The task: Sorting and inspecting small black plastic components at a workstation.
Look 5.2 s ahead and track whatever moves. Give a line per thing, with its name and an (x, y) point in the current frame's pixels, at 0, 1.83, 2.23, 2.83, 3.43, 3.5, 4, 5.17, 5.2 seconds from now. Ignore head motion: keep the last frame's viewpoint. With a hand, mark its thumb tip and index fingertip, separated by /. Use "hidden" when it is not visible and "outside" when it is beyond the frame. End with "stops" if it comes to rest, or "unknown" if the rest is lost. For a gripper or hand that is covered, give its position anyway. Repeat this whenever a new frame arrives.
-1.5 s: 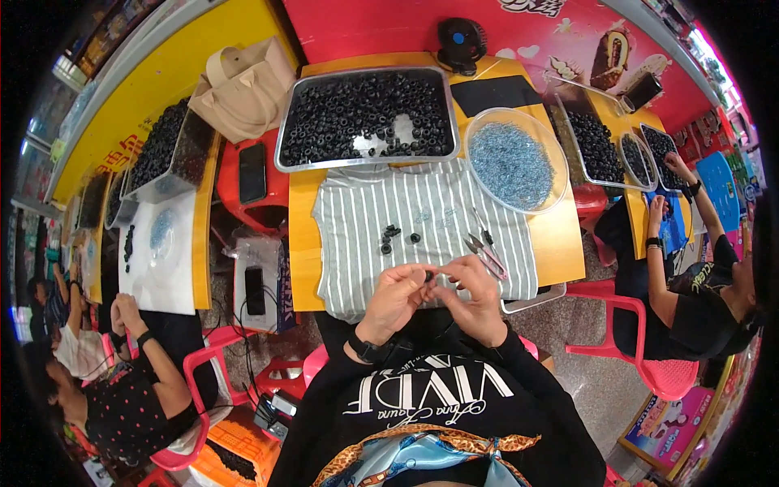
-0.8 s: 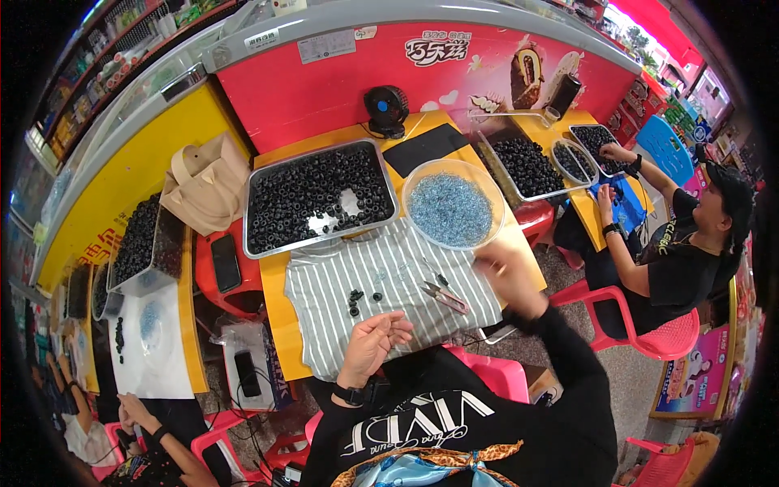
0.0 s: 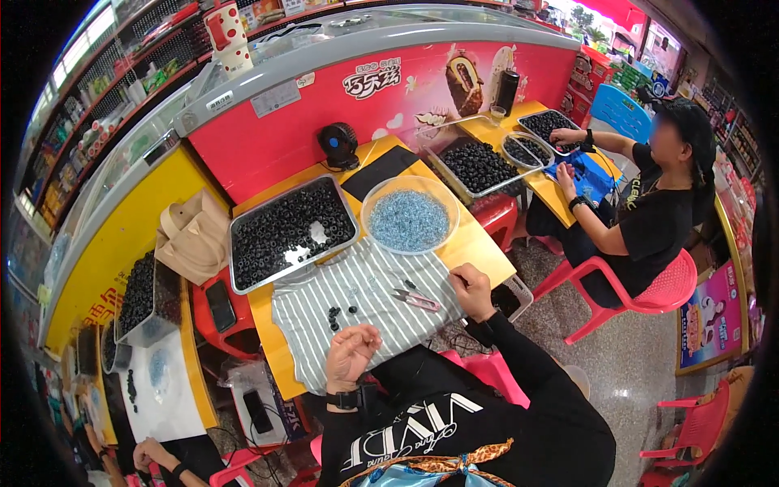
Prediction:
black plastic ring: (353, 309) (353, 309) (353, 309) (353, 309) (372, 314) (373, 313) hidden hidden hidden
left hand: (356, 336)/(366, 338) (381, 265)/(362, 194) outside (332, 331)/(343, 353) (321, 339)/(327, 329) (319, 338)/(326, 330) (301, 338)/(319, 352) (319, 336)/(332, 332) (317, 338)/(331, 336)
right hand: (453, 277)/(454, 275) (458, 278)/(457, 276) (471, 275)/(470, 273) (389, 316)/(386, 307) (376, 320)/(380, 313) (377, 320)/(380, 312) (349, 336)/(340, 328) (381, 313)/(378, 308) (382, 313)/(379, 307)

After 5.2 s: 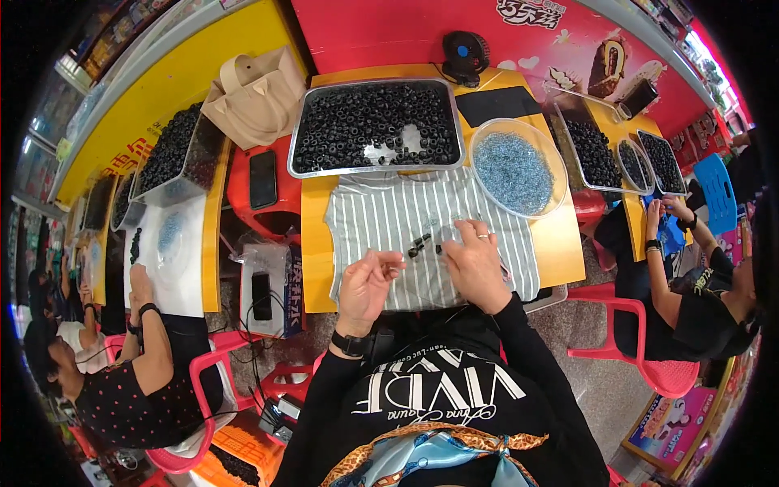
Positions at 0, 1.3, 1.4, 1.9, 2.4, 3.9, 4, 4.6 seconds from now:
black plastic ring: (413, 252) (413, 252) (413, 252) (413, 252) (413, 254) (437, 254) (436, 255) (430, 257)
left hand: (372, 258)/(388, 262) (386, 264)/(396, 257) (387, 265)/(395, 257) (390, 266)/(398, 259) (411, 262)/(409, 250) (424, 274)/(431, 258) (426, 272)/(433, 256) (434, 261)/(439, 253)
right hand: (450, 257)/(449, 249) (461, 240)/(462, 238) (465, 246)/(466, 243) (481, 250)/(478, 248) (467, 272)/(467, 269) (460, 247)/(457, 241) (459, 247)/(456, 240) (451, 254)/(450, 253)

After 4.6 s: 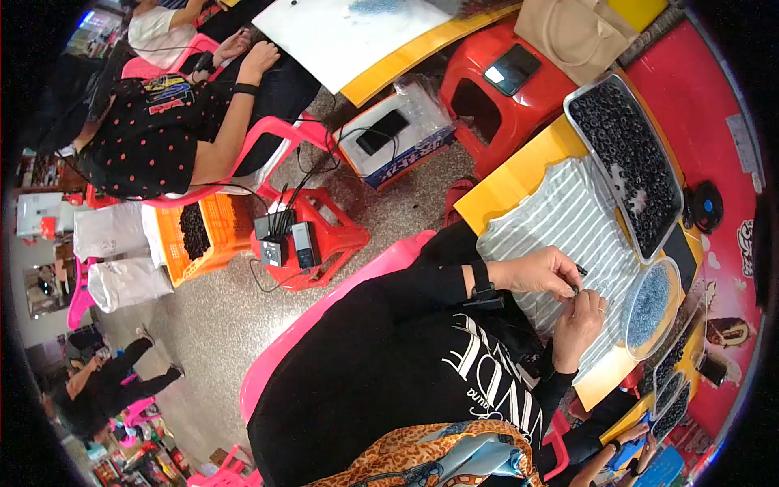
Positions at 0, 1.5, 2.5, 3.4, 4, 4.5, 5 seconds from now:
left hand: (571, 294)/(577, 293) (554, 293)/(564, 291) (552, 291)/(561, 292) (553, 291)/(562, 291) (552, 293)/(561, 292) (554, 292)/(564, 294) (555, 280)/(561, 289)
right hand: (575, 300)/(578, 299) (555, 304)/(561, 303) (553, 304)/(562, 307) (553, 305)/(562, 306) (551, 301)/(558, 304) (550, 298)/(559, 305) (548, 297)/(563, 309)

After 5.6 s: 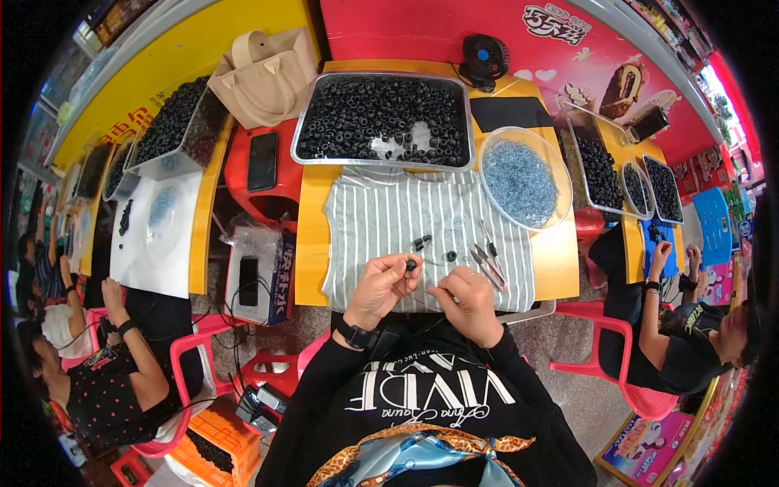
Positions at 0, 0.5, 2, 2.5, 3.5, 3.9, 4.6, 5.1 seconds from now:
black plastic ring: (410, 264) (414, 271) (437, 270) (438, 272) (448, 268) stops
left hand: (402, 259)/(419, 262) (405, 262)/(418, 264) (419, 262)/(434, 261) (422, 265)/(440, 266) (408, 256)/(416, 249) (413, 258)/(423, 251) stops
right hand: (434, 291)/(447, 293) (428, 283)/(433, 273) (444, 286)/(442, 264) (443, 284)/(441, 265) (445, 275)/(448, 267) (446, 274)/(448, 264) (443, 274)/(449, 261) (449, 273)/(455, 265)

